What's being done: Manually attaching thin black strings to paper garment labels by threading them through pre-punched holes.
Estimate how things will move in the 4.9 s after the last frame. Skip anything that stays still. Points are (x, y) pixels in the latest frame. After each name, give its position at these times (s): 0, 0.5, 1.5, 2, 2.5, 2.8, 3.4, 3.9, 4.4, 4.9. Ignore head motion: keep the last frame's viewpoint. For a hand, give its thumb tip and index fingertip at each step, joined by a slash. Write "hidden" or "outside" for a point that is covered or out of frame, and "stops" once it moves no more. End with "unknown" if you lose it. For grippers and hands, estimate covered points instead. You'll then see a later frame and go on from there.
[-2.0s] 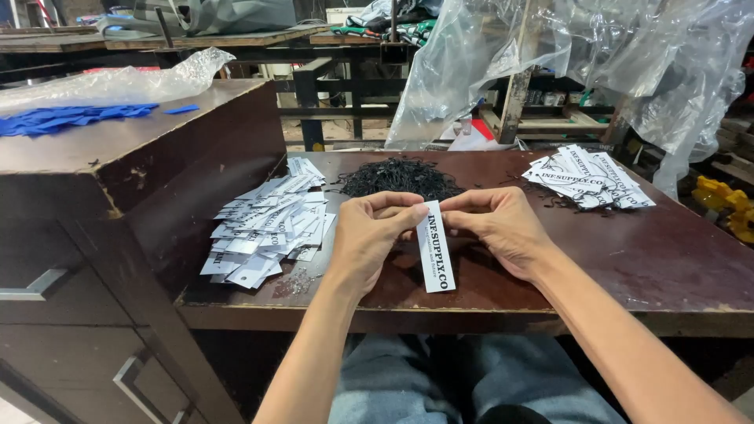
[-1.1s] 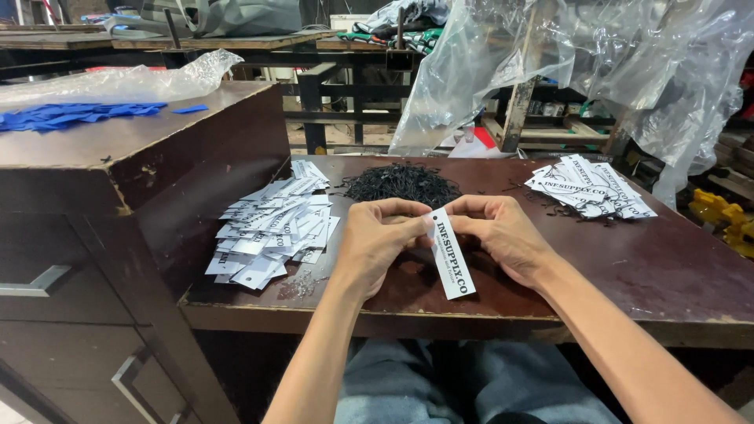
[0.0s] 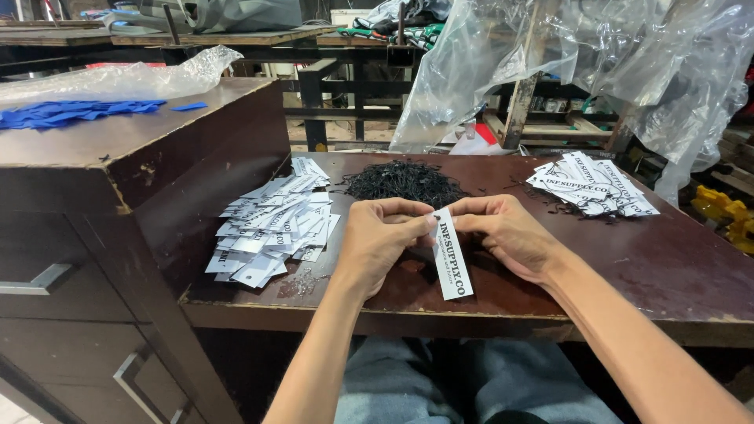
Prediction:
white paper garment label: (450, 254) (457, 253) (455, 246) (452, 248) (444, 237) (430, 232) (412, 224) (401, 221) (388, 219) (386, 220)
thin black string: (438, 219) hidden hidden (426, 230) (422, 225) (420, 224) (416, 221) (418, 219) stops
left hand: (434, 227)/(435, 212) (431, 219)/(428, 214) (422, 225)/(422, 211) (419, 230)/(424, 215) (407, 231)/(418, 210) (398, 228)/(405, 208) (374, 222)/(381, 200) (363, 220)/(368, 197) (355, 214)/(359, 199) (354, 215)/(356, 200)
right hand: (443, 222)/(434, 224) (417, 209)/(420, 221) (420, 225)/(417, 223) (428, 224)/(424, 220) (436, 229)/(433, 231) (442, 231)/(441, 233) (459, 233)/(457, 234) (473, 233)/(473, 235) (484, 233)/(483, 235) (496, 228)/(495, 234)

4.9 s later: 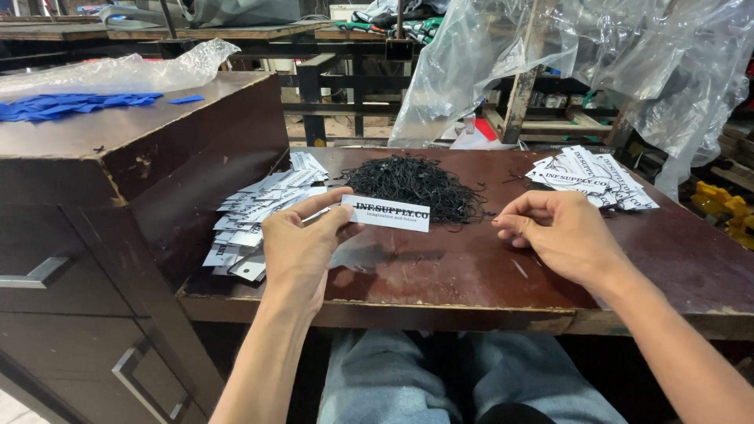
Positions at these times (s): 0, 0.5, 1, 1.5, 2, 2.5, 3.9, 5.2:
white paper garment label: (386, 213) (401, 217) (417, 210) (584, 157) (580, 169) stops
white paper garment label: hidden hidden hidden hidden hidden hidden (394, 171) (352, 231)
thin black string: (424, 213) (385, 228) (398, 229) hidden hidden hidden hidden hidden
left hand: (355, 208)/(356, 194) (369, 212)/(372, 190) (382, 201)/(378, 179) (383, 212)/(383, 203) (321, 182)/(329, 176) (277, 184)/(280, 171) (384, 189)/(375, 172) (341, 216)/(337, 203)
right hand: (497, 222)/(496, 228) (432, 211)/(431, 207) (449, 236)/(447, 234) (606, 177)/(620, 171) (517, 209)/(518, 204) (505, 221)/(501, 225) (408, 171)/(408, 179) (363, 212)/(370, 213)

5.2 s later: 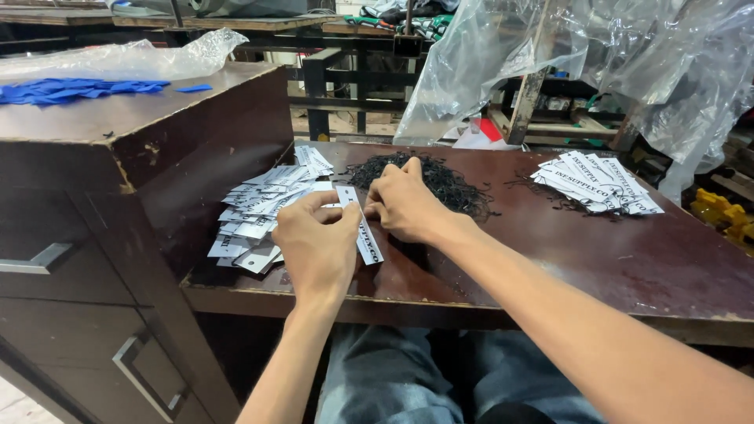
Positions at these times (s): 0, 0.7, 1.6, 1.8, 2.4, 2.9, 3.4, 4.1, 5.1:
white paper garment label: (359, 226) (387, 221) (432, 230) (434, 234) (436, 239) (432, 240) (434, 242) (436, 240) (403, 217)
thin black string: (370, 214) (462, 160) (460, 214) (462, 217) (464, 217) (458, 218) (452, 220) (447, 206) (427, 193)
left hand: (349, 211)/(345, 198) (390, 203)/(391, 189) (446, 208)/(450, 198) (452, 212)/(452, 201) (456, 214)/(456, 201) (452, 219)/(455, 201) (453, 219)/(451, 197) (443, 213)/(441, 191) (402, 183)/(396, 167)
right hand: (369, 208)/(376, 209) (470, 137)/(464, 148) (457, 207)/(458, 187) (458, 207)/(456, 187) (464, 206)/(460, 189) (446, 209)/(448, 200) (441, 212)/(443, 201) (463, 211)/(451, 204) (463, 211)/(447, 203)

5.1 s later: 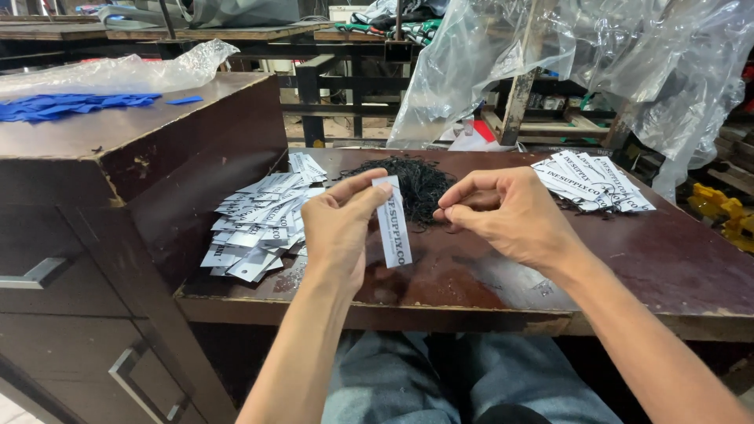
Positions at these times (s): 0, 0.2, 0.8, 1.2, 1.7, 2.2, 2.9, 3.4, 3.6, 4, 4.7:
white paper garment label: (392, 221) (385, 215) (398, 213) (392, 210) (377, 212) (406, 225) (427, 229) (439, 231) (443, 229) (456, 225) (458, 223)
thin black string: (415, 198) (412, 196) (410, 206) (415, 202) (419, 208) (427, 249) (412, 225) (422, 234) (424, 230) (447, 233) (449, 235)
left hand: (390, 188)/(383, 172) (386, 181)/(377, 163) (376, 192)/(364, 184) (367, 194)/(356, 190) (349, 195)/(341, 197) (378, 205)/(376, 202) (399, 225)/(394, 202) (378, 214)/(374, 191) (378, 215)/(372, 193) (383, 215)/(367, 195) (375, 202)/(379, 192)
right hand: (450, 215)/(434, 207) (450, 210)/(436, 201) (453, 220)/(443, 204) (471, 216)/(466, 195) (497, 231)/(492, 212) (487, 253)/(470, 231) (401, 242)/(400, 225) (423, 239)/(419, 233) (419, 239)/(413, 231) (438, 228)/(434, 225) (445, 231)/(436, 226)

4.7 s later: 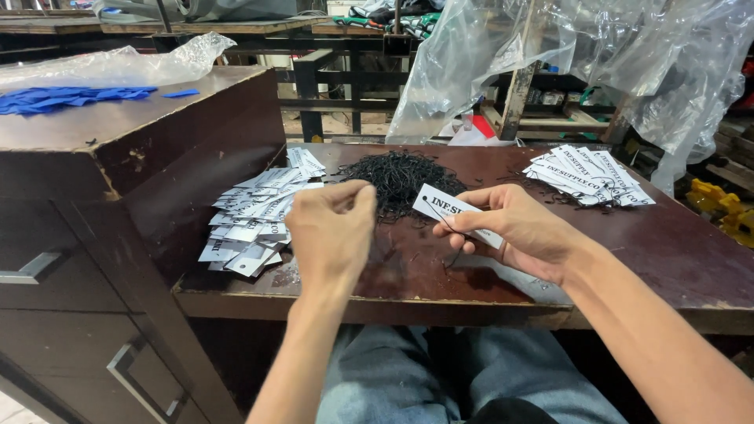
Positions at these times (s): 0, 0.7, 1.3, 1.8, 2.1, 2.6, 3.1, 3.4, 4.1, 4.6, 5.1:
white paper garment label: (459, 216) (431, 204) (421, 204) (530, 145) (571, 153) (565, 161) stops
thin black string: (450, 230) (430, 213) (426, 204) hidden hidden hidden hidden hidden hidden hidden hidden
thin black string: hidden hidden hidden hidden hidden hidden hidden hidden (352, 217) (368, 212) hidden
left hand: (375, 196)/(379, 186) (397, 191)/(391, 185) (387, 191)/(379, 185) (392, 199)/(397, 197) (391, 198)/(400, 202) (333, 163)/(334, 162) (291, 180)/(289, 169) (276, 160)/(283, 158) (271, 160)/(278, 157) (275, 164)/(285, 156) (316, 168)/(309, 157)
right hand: (446, 226)/(436, 221) (449, 225)/(440, 208) (460, 205)/(453, 206) (558, 158)/(561, 164) (596, 154)/(604, 159) (566, 160)/(571, 156) (486, 197)/(480, 191) (478, 195)/(470, 190) (354, 209)/(348, 206) (365, 187)/(367, 193) (460, 164)/(457, 167)

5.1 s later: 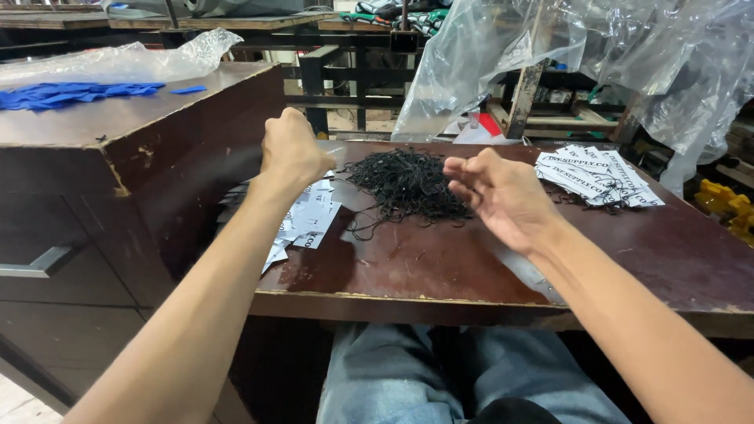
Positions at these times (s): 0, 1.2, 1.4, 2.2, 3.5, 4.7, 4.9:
white paper garment label: (333, 158) (428, 193) (409, 186) (420, 187) (422, 184) (370, 179) (356, 178)
thin black string: hidden (471, 190) (497, 193) hidden (460, 217) (435, 197) (430, 196)
left hand: (322, 166)/(316, 155) (434, 192)/(419, 190) (425, 182)/(413, 190) (447, 193)/(443, 204) (453, 198)/(446, 201) (404, 176)/(390, 183) (391, 171)/(379, 181)
right hand: (467, 163)/(465, 166) (469, 186)/(463, 187) (503, 189)/(495, 194) (456, 202)/(449, 212) (444, 200)/(443, 210) (460, 214)/(458, 213) (460, 216)/(458, 216)

